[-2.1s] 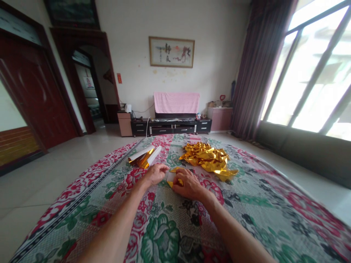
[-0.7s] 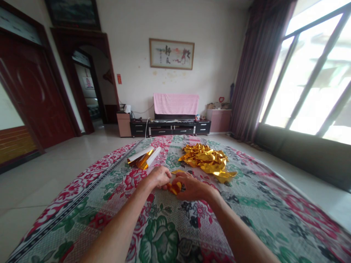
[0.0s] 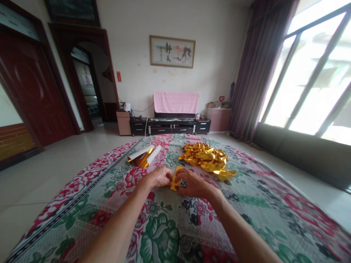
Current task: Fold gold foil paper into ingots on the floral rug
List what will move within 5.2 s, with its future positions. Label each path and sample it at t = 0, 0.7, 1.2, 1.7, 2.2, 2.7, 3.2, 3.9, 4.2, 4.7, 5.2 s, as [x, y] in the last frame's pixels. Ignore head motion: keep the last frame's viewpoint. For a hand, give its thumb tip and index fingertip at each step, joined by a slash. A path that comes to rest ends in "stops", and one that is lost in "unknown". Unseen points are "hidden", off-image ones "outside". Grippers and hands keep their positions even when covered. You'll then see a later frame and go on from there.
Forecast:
right hand: [180, 191]/[174, 186] [177, 191]/[174, 194] [177, 187]/[175, 190] [178, 188]/[172, 189] [175, 185]/[173, 189] [175, 182]/[175, 183] [174, 183]/[173, 184] [174, 182]/[175, 185] [174, 181]/[175, 185] stops

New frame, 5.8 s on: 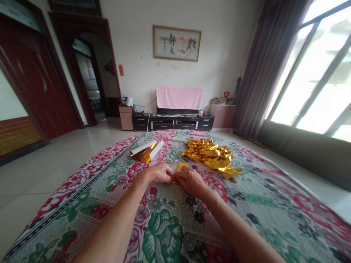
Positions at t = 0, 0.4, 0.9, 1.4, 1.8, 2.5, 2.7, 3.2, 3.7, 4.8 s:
left hand: [171, 182]/[172, 184] [171, 180]/[170, 183] [174, 181]/[170, 182] [173, 182]/[170, 182] [173, 182]/[171, 183] [174, 183]/[171, 183] [173, 182]/[174, 181] [171, 179]/[180, 175] [167, 172]/[175, 170] [171, 168]/[172, 173]
right hand: [178, 177]/[176, 181] [179, 177]/[176, 181] [179, 177]/[175, 180] [179, 178]/[175, 181] [178, 178]/[174, 178] [182, 178]/[176, 178] [182, 177]/[176, 178] [185, 173]/[181, 174] [186, 173]/[184, 174] [185, 175]/[182, 178]

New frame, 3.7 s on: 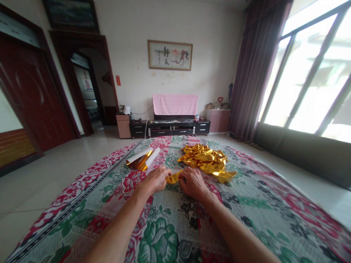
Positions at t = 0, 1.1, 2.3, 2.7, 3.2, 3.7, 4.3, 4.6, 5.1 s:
left hand: [163, 179]/[171, 176] [167, 175]/[169, 179] [173, 183]/[176, 182] [176, 182]/[177, 182] [175, 183]/[177, 180] [176, 182]/[178, 183] [177, 180]/[178, 182] [177, 181]/[179, 184] [178, 178]/[179, 182]
right hand: [181, 179]/[180, 180] [181, 181]/[178, 184] [186, 181]/[180, 184] [186, 185]/[180, 184] [183, 182]/[180, 183] [184, 178]/[181, 181] stops

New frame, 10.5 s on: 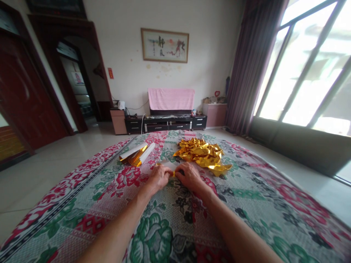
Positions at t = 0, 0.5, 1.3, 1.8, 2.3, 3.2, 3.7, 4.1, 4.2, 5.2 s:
left hand: [169, 173]/[173, 174] [173, 173]/[173, 175] [154, 165]/[158, 164] [160, 169]/[163, 168] [157, 173]/[162, 169] [160, 176]/[164, 179] [159, 171]/[163, 173] [160, 174]/[164, 175] [160, 173]/[164, 174] [160, 170]/[163, 167]

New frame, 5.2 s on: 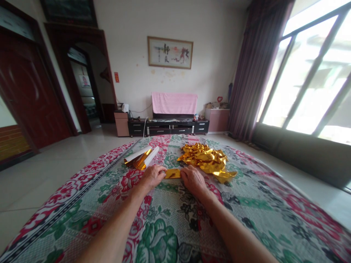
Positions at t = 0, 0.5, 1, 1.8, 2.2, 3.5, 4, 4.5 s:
left hand: [164, 174]/[167, 171] [165, 174]/[168, 176] [168, 175]/[168, 179] [168, 171]/[168, 175] [168, 170]/[170, 173] [169, 169]/[172, 173] [172, 171]/[175, 172] [172, 173]/[176, 176]

